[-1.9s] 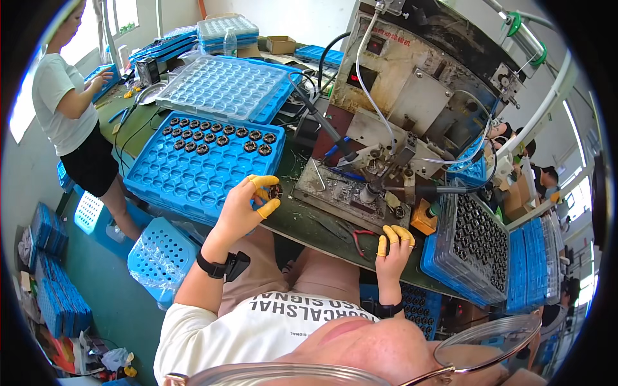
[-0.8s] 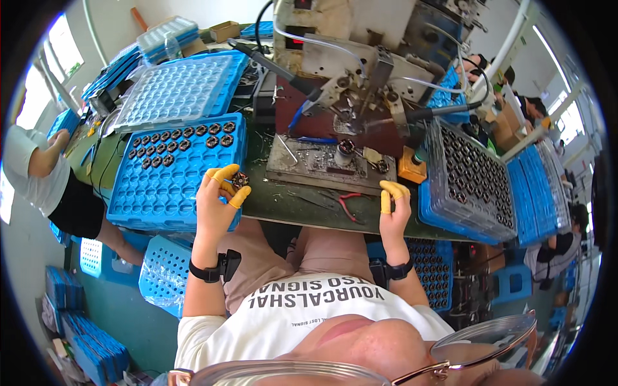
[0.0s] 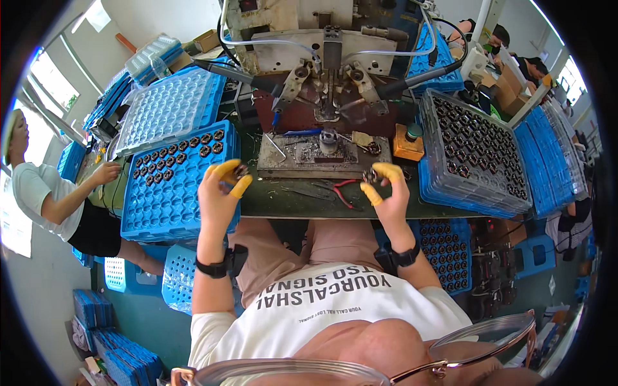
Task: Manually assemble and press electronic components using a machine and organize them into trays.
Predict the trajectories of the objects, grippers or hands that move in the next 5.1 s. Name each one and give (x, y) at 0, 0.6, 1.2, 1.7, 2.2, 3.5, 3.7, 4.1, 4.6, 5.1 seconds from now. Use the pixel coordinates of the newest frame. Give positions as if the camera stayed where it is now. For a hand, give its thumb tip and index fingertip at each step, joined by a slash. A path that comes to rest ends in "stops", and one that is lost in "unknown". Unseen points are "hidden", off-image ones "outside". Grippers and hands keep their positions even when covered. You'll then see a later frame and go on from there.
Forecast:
black ring component with copper coils: (239, 172) (327, 132) (320, 135) hidden hidden hidden hidden hidden hidden (331, 134)
black ring component with copper coils: (372, 176) (369, 191) (393, 169) hidden hidden (484, 174) hidden hidden hidden hidden
black ring component with copper coils: hidden hidden hidden hidden hidden (181, 182) (203, 182) (222, 184) (228, 184) (227, 184)
left hand: (251, 179)/(241, 161) (331, 141)/(325, 119) (335, 142)/(323, 118) (321, 266)/(313, 242) (280, 302)/(264, 284) (186, 189)/(180, 170) (206, 191)/(199, 171) (226, 193)/(219, 173) (232, 194)/(223, 173) (233, 195)/(222, 174)
right hand: (362, 184)/(377, 167) (360, 199)/(374, 183) (383, 170)/(398, 155) (404, 144)/(421, 137) (406, 138)/(422, 133) (477, 174)/(482, 167) (481, 178)/(481, 170) (465, 174)/(462, 171) (361, 192)/(363, 187) (361, 192)/(363, 187)

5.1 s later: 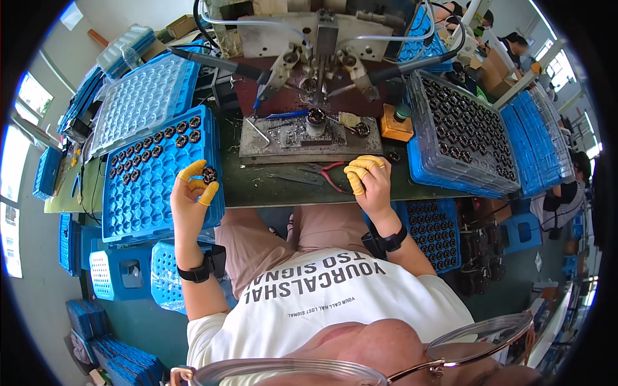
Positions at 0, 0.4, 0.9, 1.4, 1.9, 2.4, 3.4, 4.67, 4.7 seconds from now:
black ring component with copper coils: (316, 116) (316, 116) (347, 127) (363, 145) (358, 152) (364, 172) (372, 172) (431, 212) (436, 212)
black ring component with copper coils: (209, 175) (212, 175) (210, 175) (210, 177) (211, 176) (303, 116) (312, 114) stops
left hand: (215, 186)/(203, 164) (218, 185)/(208, 167) (216, 185)/(208, 167) (217, 187)/(208, 167) (216, 186)/(206, 166) (304, 126)/(297, 105) (297, 160)/(281, 125) (274, 185)/(276, 175) (274, 185)/(277, 175)
right hand: (349, 174)/(350, 169) (329, 130)/(335, 117) (347, 137)/(343, 116) (356, 160)/(361, 127) (349, 165)/(361, 141) (358, 182)/(368, 163) (364, 178)/(378, 161) (416, 215)/(427, 210) (425, 212)/(435, 209)

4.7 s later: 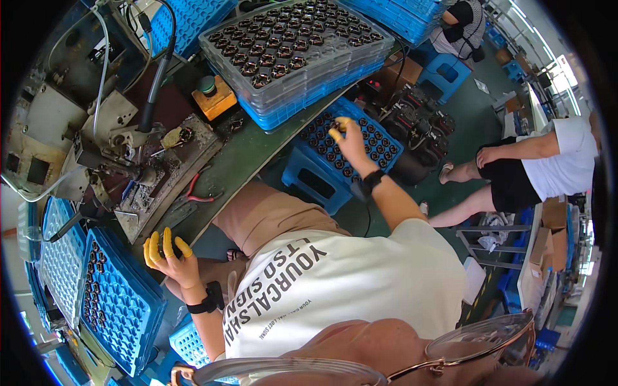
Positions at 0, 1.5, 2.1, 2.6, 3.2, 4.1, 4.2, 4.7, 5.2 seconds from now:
black ring component with copper coils: (143, 166) (143, 166) (143, 166) (143, 166) (218, 144) (222, 134) (215, 114) hidden hidden
black ring component with copper coils: hidden hidden (93, 286) (133, 306) (141, 165) (145, 165) hidden hidden hidden
left hand: (174, 238)/(166, 231) (104, 293)/(97, 286) (99, 286)/(92, 284) (142, 304)/(123, 299) (154, 163)/(136, 157) (156, 166)/(140, 158) (151, 184)/(135, 174) (132, 359)/(137, 359) (143, 373)/(143, 367)
right hand: (326, 135)/(333, 124) (317, 132)/(318, 119) (260, 190)/(244, 180) (159, 165)/(149, 144) (218, 150)/(215, 130) (220, 142)/(220, 120) (215, 121)/(216, 98) (216, 100)/(221, 78) (218, 96)/(223, 70)

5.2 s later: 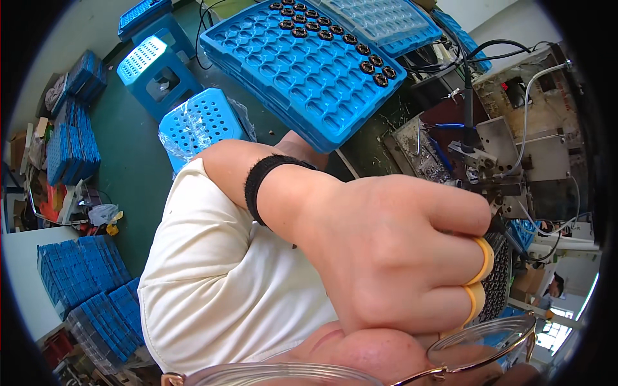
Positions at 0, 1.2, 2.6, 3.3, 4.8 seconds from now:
black ring component with copper coils: hidden hidden hidden (453, 179) (466, 227)
black ring component with copper coils: hidden (277, 18) (360, 115) (359, 112) (448, 178)
left hand: (445, 286)/(441, 277) (275, 24)/(282, 15) (355, 125)/(368, 106) (357, 123)/(368, 103) (442, 185)/(456, 175)
right hand: (467, 236)/(482, 243) (470, 309)/(473, 305) (411, 223)/(420, 218) (444, 180)/(464, 180) (457, 223)/(475, 226)

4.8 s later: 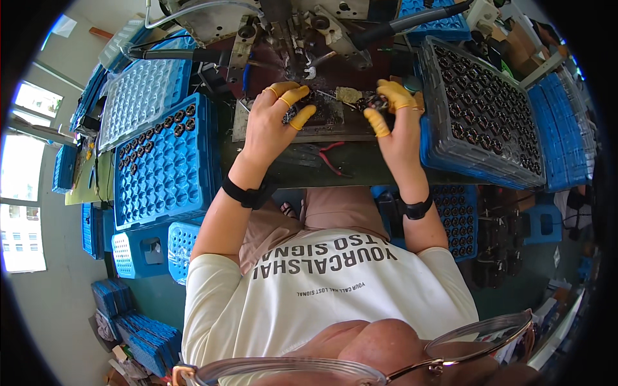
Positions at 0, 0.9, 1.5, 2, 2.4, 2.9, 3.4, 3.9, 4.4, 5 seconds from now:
black ring component with copper coils: (377, 102) (404, 91) (392, 119) (391, 169) (405, 190) (412, 193) (407, 192) (413, 194) (380, 198) (467, 199)
left hand: (310, 109)/(304, 89) (314, 111)/(308, 91) (197, 175)/(188, 164) (176, 183)/(173, 177) (175, 179)/(168, 174) (170, 179)/(165, 174) (170, 180)/(166, 175) (166, 183)/(160, 178) stops
right hand: (365, 111)/(382, 90) (386, 94)/(402, 78) (381, 126)/(397, 105) (374, 179)/(398, 155) (390, 197)/(415, 180) (398, 210)/(416, 174) (393, 211)/(410, 174) (396, 205)/(418, 181) (377, 207)/(383, 189) (465, 199)/(472, 198)

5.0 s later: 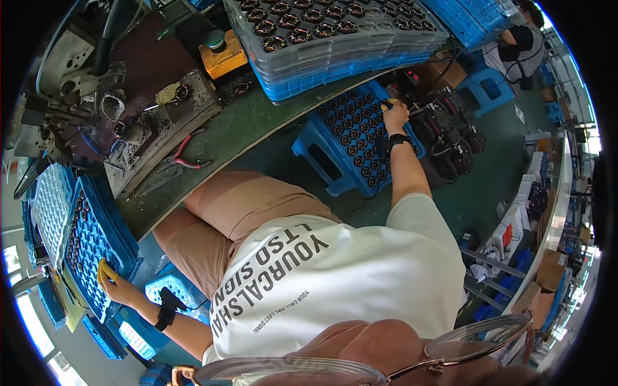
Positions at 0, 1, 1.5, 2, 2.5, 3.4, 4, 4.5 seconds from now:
black ring component with copper coils: (122, 128) (122, 128) (122, 128) (122, 128) (122, 128) (209, 127) (220, 128) (220, 128)
black ring component with copper coils: hidden hidden hidden (79, 236) (75, 250) (131, 121) stops
left hand: (105, 266)/(100, 264) (113, 268)/(107, 262) (88, 262)/(83, 256) (86, 236)/(80, 233) (83, 253)/(71, 245) (143, 125)/(126, 111) (150, 129)/(125, 115) (108, 256)/(96, 253)
right hand: (383, 105)/(390, 99) (389, 104)/(395, 100) (387, 98)/(395, 91) (310, 151)/(299, 137) (145, 133)/(136, 101) (219, 138)/(211, 113) (229, 104)/(223, 84) (217, 65)/(223, 40)

